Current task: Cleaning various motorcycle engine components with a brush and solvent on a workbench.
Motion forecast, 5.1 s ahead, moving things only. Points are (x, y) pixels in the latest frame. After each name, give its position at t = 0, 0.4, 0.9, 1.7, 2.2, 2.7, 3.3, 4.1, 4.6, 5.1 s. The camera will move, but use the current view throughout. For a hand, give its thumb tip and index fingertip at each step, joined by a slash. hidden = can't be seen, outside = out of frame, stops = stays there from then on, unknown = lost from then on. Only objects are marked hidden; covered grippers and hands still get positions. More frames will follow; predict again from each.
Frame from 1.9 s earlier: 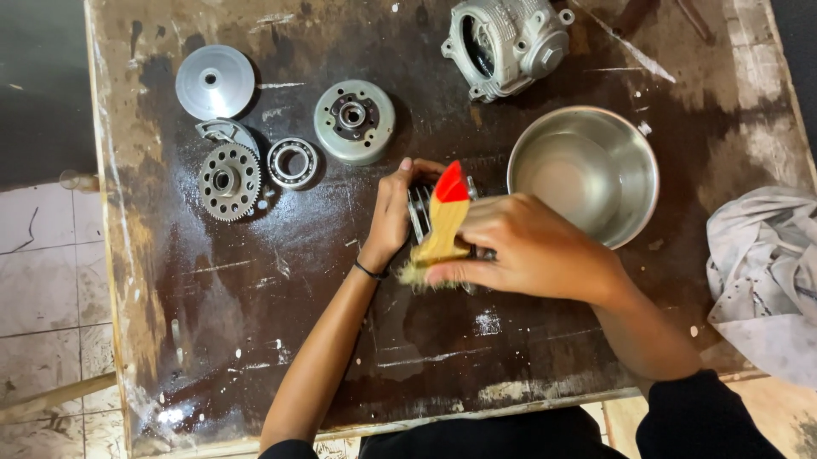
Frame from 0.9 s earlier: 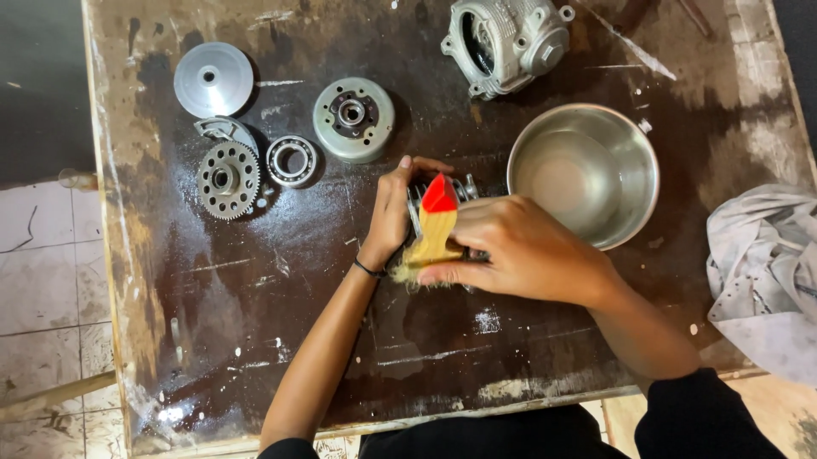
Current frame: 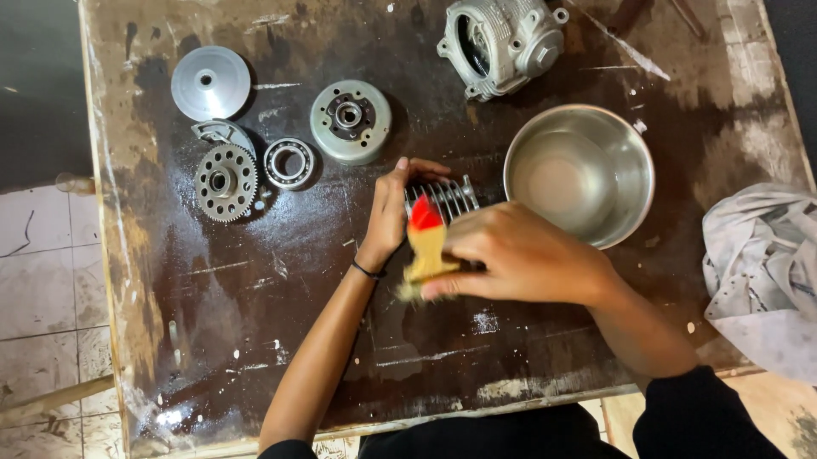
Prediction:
wooden paintbrush with red tip: (426, 252) (434, 235) (443, 238) (444, 254) (455, 265) (445, 253) (459, 268) (465, 264) (459, 267) (419, 290)
right hand: (432, 296)/(440, 272) (429, 279)/(438, 260) (435, 283)/(430, 268) (441, 238)/(403, 213) (456, 244)/(409, 221) (447, 263)/(414, 234) (451, 276)/(423, 262) (461, 275)/(429, 250) (454, 264)/(414, 245) (438, 308)/(408, 288)

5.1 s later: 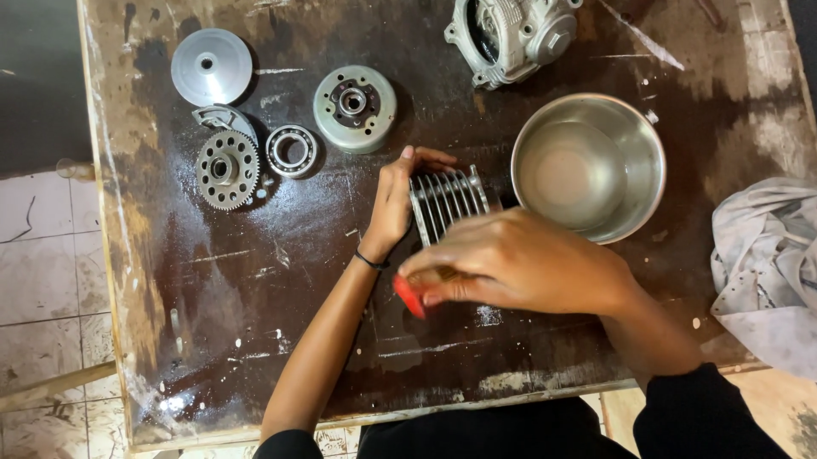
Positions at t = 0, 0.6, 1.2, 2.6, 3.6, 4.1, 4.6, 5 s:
wooden paintbrush with red tip: (421, 283) (435, 280) (446, 260) (421, 257) (445, 213) (387, 172) (428, 212) (414, 232)
left hand: (400, 147)/(449, 164) (399, 148)/(448, 163) (400, 147)/(449, 164) (408, 146)/(440, 134) (474, 251)/(472, 213) (431, 213)/(419, 176) (460, 235)/(431, 198) (448, 244)/(432, 220)
right hand: (440, 301)/(410, 281) (443, 281)/(409, 262) (444, 271)/(406, 239) (436, 281)/(436, 246) unknown

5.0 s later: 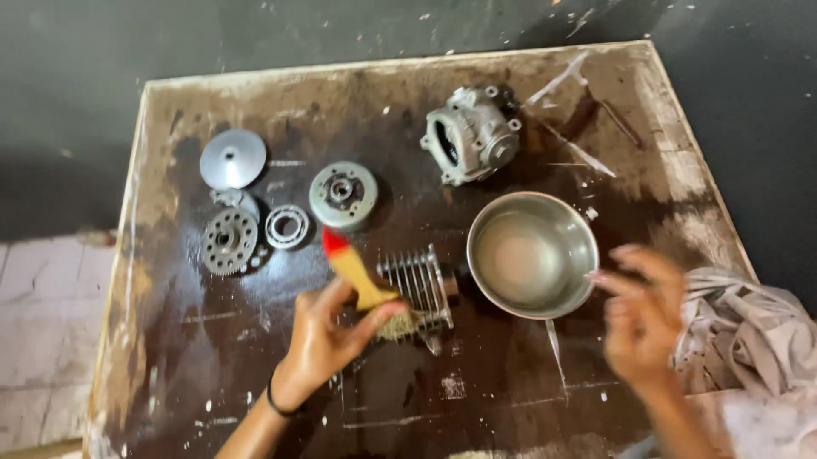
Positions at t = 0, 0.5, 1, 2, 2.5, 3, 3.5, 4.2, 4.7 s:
wooden paintbrush with red tip: (365, 286) (312, 271) (354, 206) (353, 208) (366, 301) (318, 350) (313, 379) (353, 290) (363, 281)
finned metal engine cylinder block: (416, 295) (416, 295) (413, 285) (411, 276) (422, 331) (404, 363) (397, 365) (428, 288) (427, 284)
left hand: (391, 298)/(381, 277) (361, 276)/(362, 252) (380, 234)/(382, 226) (387, 217)/(401, 209) (396, 295)/(402, 273) (349, 342)/(358, 317) (342, 359)/(343, 336) (378, 273)/(373, 250) (391, 261)/(387, 236)
right hand: (616, 295)/(597, 275) (456, 367)/(444, 350) (450, 360)/(442, 347) (405, 266)/(423, 217) (404, 346)/(428, 284) (374, 431)/(376, 400) (399, 426)/(389, 423) (403, 350)/(400, 311) (399, 269)/(394, 217)

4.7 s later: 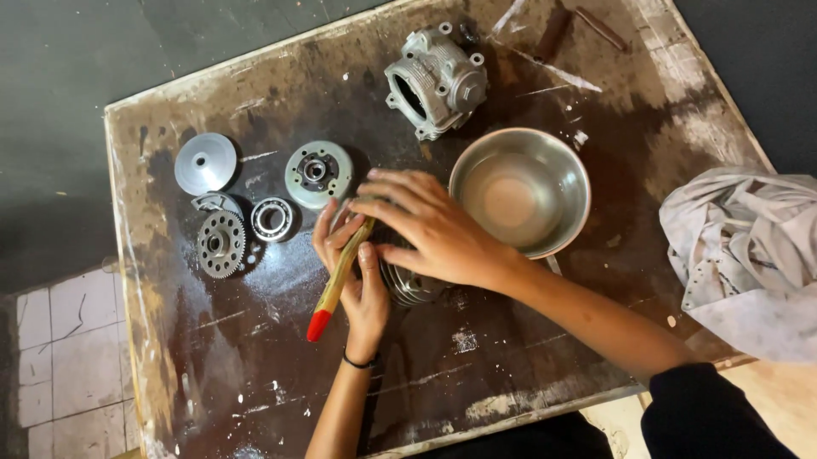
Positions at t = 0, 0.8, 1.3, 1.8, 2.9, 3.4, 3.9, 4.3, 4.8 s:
wooden paintbrush with red tip: (342, 272) (401, 176) (382, 196) (409, 256) (451, 238) (437, 233) (408, 195) (396, 235) (403, 223)
finned metal engine cylinder block: (408, 259) (404, 264) (382, 270) (402, 264) (412, 251) (414, 258) stops
left hand: (365, 245)/(357, 220) (365, 247)/(359, 208) (322, 269)/(337, 227) (362, 240)/(365, 206) (380, 190)/(416, 199) (389, 196)/(415, 204) (385, 204)/(407, 202) (356, 196)/(396, 201) (359, 191)/(405, 198)
right hand: (377, 251)/(354, 201) (414, 222)/(412, 195) (408, 239)/(403, 209) (418, 265)/(412, 238) (440, 260)/(420, 242) (429, 252)/(413, 246) (407, 220)/(389, 208) (404, 241)/(378, 227) (405, 237)/(380, 222)

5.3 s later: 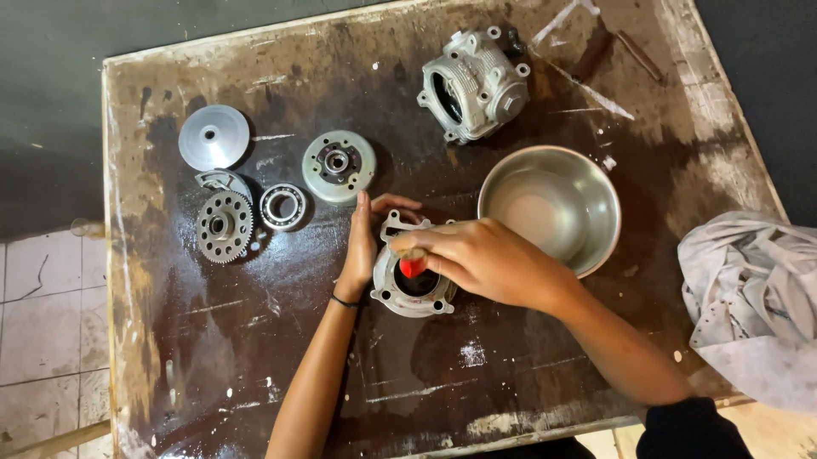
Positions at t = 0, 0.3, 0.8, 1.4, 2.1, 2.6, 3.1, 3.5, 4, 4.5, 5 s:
wooden paintbrush with red tip: (411, 254) (423, 234) (432, 209) (441, 216) (470, 209) (502, 238) (495, 259) (435, 302) (434, 322) (433, 268) (438, 301)
right hand: (419, 252)/(399, 235) (424, 242)/(406, 223) (432, 228)/(421, 209) (442, 233)/(429, 216) (462, 237)/(448, 215) (467, 243)/(462, 243) (455, 269)/(446, 255) (415, 336)/(404, 314) (414, 337)/(413, 312) (410, 299)/(419, 277) (422, 307)/(418, 301)

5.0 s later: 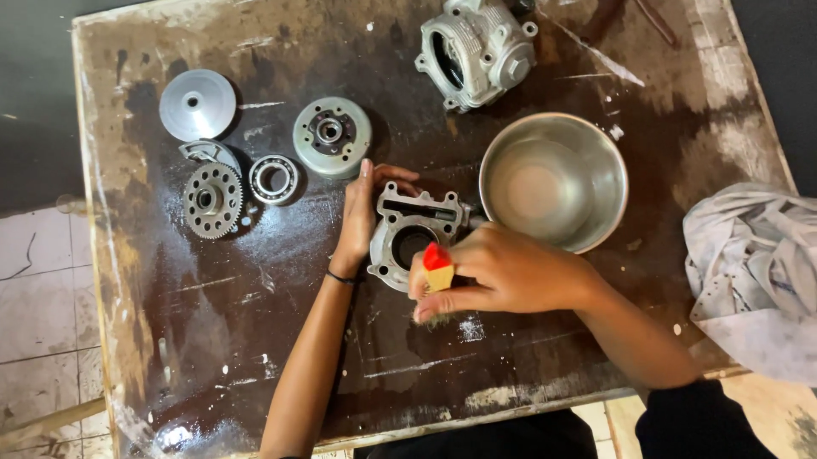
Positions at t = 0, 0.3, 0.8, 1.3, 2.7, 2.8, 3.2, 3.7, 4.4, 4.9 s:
wooden paintbrush with red tip: (438, 279) (438, 271) (427, 254) (435, 289) (445, 248) (439, 240) (419, 266) (421, 285) (420, 279) (435, 235)
right hand: (421, 285)/(416, 279) (415, 294)/(412, 278) (406, 292)/(389, 280) (422, 299)/(400, 284) (423, 280)/(451, 260) (422, 270)/(453, 255) (405, 306)/(396, 278) (407, 307)/(401, 285) (410, 299)/(430, 286) (418, 265)/(427, 253)

